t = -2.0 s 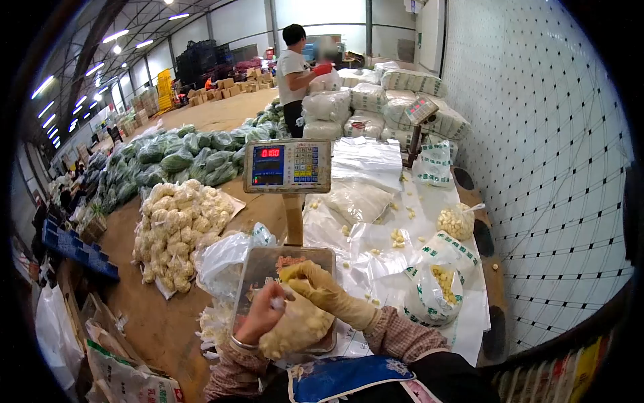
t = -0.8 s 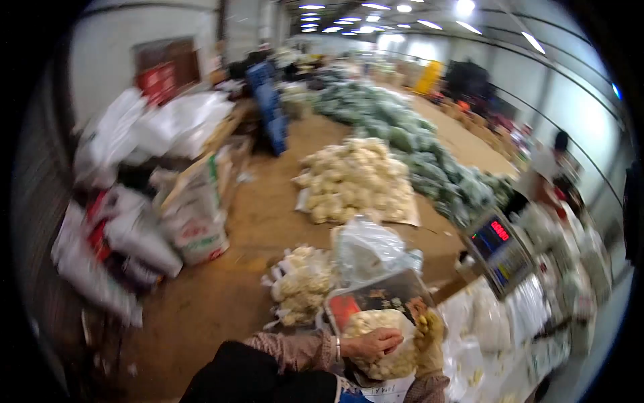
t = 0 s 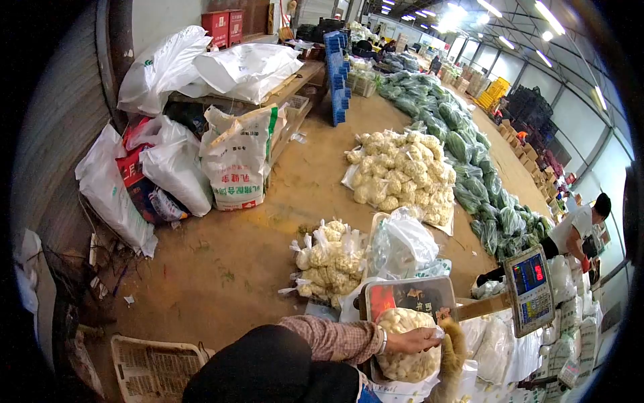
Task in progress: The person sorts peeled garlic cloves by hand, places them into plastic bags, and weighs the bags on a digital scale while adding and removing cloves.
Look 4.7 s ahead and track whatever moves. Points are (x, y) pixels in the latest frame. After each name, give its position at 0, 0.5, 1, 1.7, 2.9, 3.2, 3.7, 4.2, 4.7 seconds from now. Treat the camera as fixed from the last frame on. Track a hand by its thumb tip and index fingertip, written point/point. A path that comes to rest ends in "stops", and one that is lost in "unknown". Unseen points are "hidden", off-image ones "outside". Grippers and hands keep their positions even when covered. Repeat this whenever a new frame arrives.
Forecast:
knotted clear bag of peeled garlic: (408, 345) (407, 345) (405, 346) (403, 341) outside stops
left hand: (439, 342)/(434, 345) (441, 338)/(438, 334) (446, 338)/(448, 335) (425, 343)/(419, 346) (435, 352)/(435, 351) (442, 367)/(441, 367) (427, 378)/(428, 378) (449, 401)/(467, 395) (439, 352)/(439, 360)
right hand: (447, 336)/(449, 326) (440, 347)/(443, 344) (452, 329)/(446, 334) (418, 348)/(436, 332) outside outside outside (487, 402)/(496, 393) (436, 401)/(423, 386)

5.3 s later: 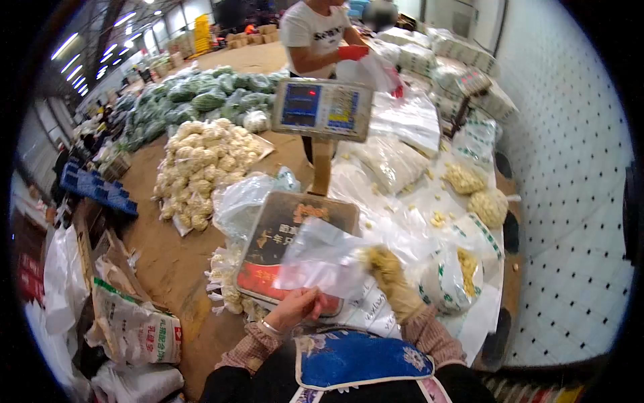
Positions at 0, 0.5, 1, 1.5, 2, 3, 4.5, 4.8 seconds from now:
open clear plastic bag: (324, 260) (341, 258) (311, 278) (280, 252) (295, 232) (299, 249) (317, 225) (293, 219)
white garlic bag with green print: (451, 279) (451, 279) (451, 279) (451, 279) (451, 279) (451, 279) (422, 282) (353, 268)
left hand: (316, 287)/(322, 305) (285, 262)/(281, 259) (281, 254)/(280, 244) (232, 239)/(248, 216) (246, 243)/(227, 219) (314, 283)/(317, 272) (277, 247)/(254, 219) (282, 230)/(273, 218)
right hand: (371, 251)/(368, 252) (421, 242)/(418, 243) (373, 250)/(371, 231) (360, 264)/(357, 238) (395, 201)/(383, 191) (304, 289)/(298, 281) (473, 260)/(466, 256) (415, 256)/(410, 246)

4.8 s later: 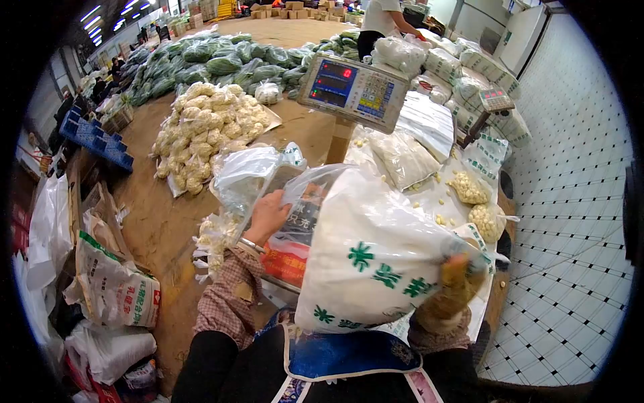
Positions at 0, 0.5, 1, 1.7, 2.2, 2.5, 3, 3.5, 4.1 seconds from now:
open clear plastic bag: (307, 196) (314, 177) (282, 187) (296, 171) (296, 171) (296, 171) (296, 171) (301, 211) (312, 208)
white garlic bag with green print: (377, 257) (309, 246) (316, 235) (318, 232) (312, 220) (309, 218) (316, 211) (376, 214) (440, 268)
left hand: (290, 206)/(283, 193) (283, 200)/(284, 202) (266, 248)/(271, 230) (288, 240)/(305, 240) (298, 201)/(310, 198) (298, 201)/(303, 196) (296, 219)/(288, 196) (280, 235)/(253, 214) (276, 236)/(268, 235)
right hand: (449, 255)/(444, 244) (307, 189)/(307, 189) (332, 221)/(334, 201) (355, 227)/(343, 233) (350, 205)/(333, 203) (339, 209)/(327, 207) (333, 188)/(334, 182) (412, 204)/(406, 194) (438, 283)/(442, 281)

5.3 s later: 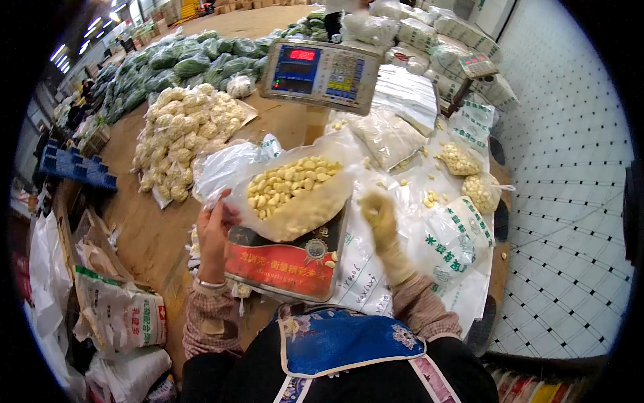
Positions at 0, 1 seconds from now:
left hand: (219, 201)/(227, 191) (308, 238)/(311, 234)
right hand: (357, 210)/(368, 195) (281, 188)/(289, 179)

